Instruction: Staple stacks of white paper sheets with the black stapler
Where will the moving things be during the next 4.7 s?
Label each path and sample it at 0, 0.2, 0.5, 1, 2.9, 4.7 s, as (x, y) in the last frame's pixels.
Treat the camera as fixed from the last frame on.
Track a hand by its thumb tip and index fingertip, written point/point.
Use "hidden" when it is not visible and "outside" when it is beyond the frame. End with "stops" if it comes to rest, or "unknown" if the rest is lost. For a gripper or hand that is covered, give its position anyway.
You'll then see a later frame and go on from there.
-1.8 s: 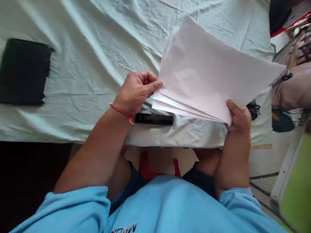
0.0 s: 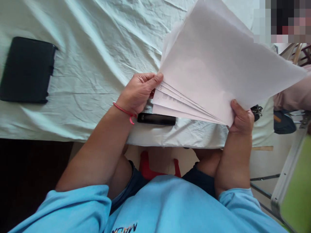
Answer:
stack of white paper sheets: (218, 68) (219, 63) (223, 56) (224, 54) (210, 77) (209, 67)
right hand: (231, 99)/(238, 101) (229, 98)/(237, 100) (227, 101)/(239, 98) (226, 105)/(237, 100) (217, 108)/(230, 102) unknown

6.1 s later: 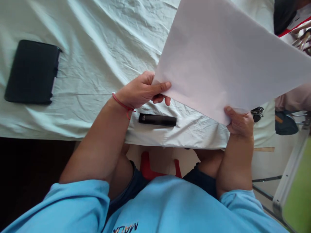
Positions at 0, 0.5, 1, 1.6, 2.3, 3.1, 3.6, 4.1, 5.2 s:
stack of white paper sheets: (221, 63) (219, 88) (216, 98) (220, 102) (219, 102) (226, 79) (221, 72) (220, 70) (219, 67)
left hand: (182, 84)/(165, 94) (169, 101)/(165, 101) (170, 110)/(165, 111) (170, 115)/(166, 114) (170, 122)/(158, 115) (172, 91)/(166, 92) (176, 89)/(160, 99) (176, 86)/(158, 98) (175, 77)/(158, 92)
right hand: (223, 106)/(232, 100) (223, 112)/(228, 111) (224, 119)/(230, 121) (227, 123)/(233, 120) (227, 122)/(234, 120) (232, 106)/(239, 104) (230, 99)/(237, 99) (231, 98)/(236, 98) (233, 97)/(237, 97)

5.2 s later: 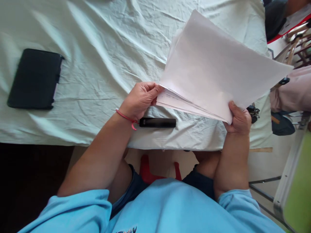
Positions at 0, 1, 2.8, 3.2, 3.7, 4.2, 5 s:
stack of white paper sheets: (215, 71) (212, 72) (202, 79) (207, 108) (206, 69) (208, 69) (210, 69)
left hand: (173, 81)/(157, 96) (169, 77)/(152, 93) (165, 87)/(158, 75) (167, 104)/(165, 98) (163, 75)/(168, 84) (171, 86)/(170, 87) (175, 98)/(165, 104)

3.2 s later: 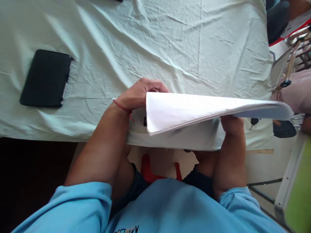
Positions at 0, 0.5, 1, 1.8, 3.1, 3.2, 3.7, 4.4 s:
stack of white paper sheets: (209, 109) (208, 70) (211, 71) (213, 70) (217, 98) (217, 99) (218, 104) (217, 105)
black stapler: (145, 121) (145, 121) (145, 121) (145, 121) (145, 121) (145, 121) (145, 121) (161, 123)
left hand: (171, 104)/(168, 99) (168, 76)/(171, 85) (175, 87)/(173, 88) (179, 98)/(168, 104) (167, 116)/(171, 107) (166, 116)/(171, 107) (171, 116)/(166, 114) (171, 123)/(161, 117)
right hand: (214, 107)/(220, 106) (218, 104)/(226, 102) (222, 102)/(230, 102) (224, 103)/(232, 103) (226, 113)/(231, 111) (226, 114)/(232, 112) (229, 117)/(234, 115) (226, 119)/(235, 116)

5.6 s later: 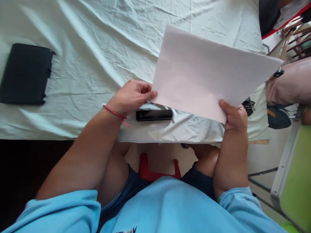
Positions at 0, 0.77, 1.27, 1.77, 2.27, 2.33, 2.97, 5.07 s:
stack of white paper sheets: (208, 76) (212, 60) (205, 82) (210, 86) (222, 77) (222, 77) (217, 76) (208, 80)
left hand: (157, 94)/(150, 99) (160, 80)/(156, 81) (173, 86)/(163, 86) (175, 86)/(161, 91) (181, 94)/(167, 87) (179, 92)/(164, 90) (170, 79)/(155, 84) (162, 79)/(152, 73)
right hand: (217, 100)/(226, 99) (226, 83)/(232, 81) (217, 97)/(219, 91) (222, 93)/(225, 88) (238, 84)/(236, 82) (238, 85)/(236, 82) (234, 85)/(233, 82) (217, 92)/(223, 89)

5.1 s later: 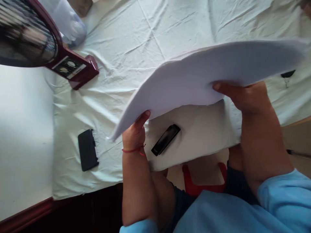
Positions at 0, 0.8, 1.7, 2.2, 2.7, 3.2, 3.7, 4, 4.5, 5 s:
stack of white paper sheets: (192, 79) (179, 67) (180, 59) (179, 74) (192, 81) (207, 80) (204, 79) (207, 80) (208, 82) (206, 83)
right hand: (209, 86)/(220, 73) (209, 87)/(214, 81) (210, 88)/(214, 81) unknown

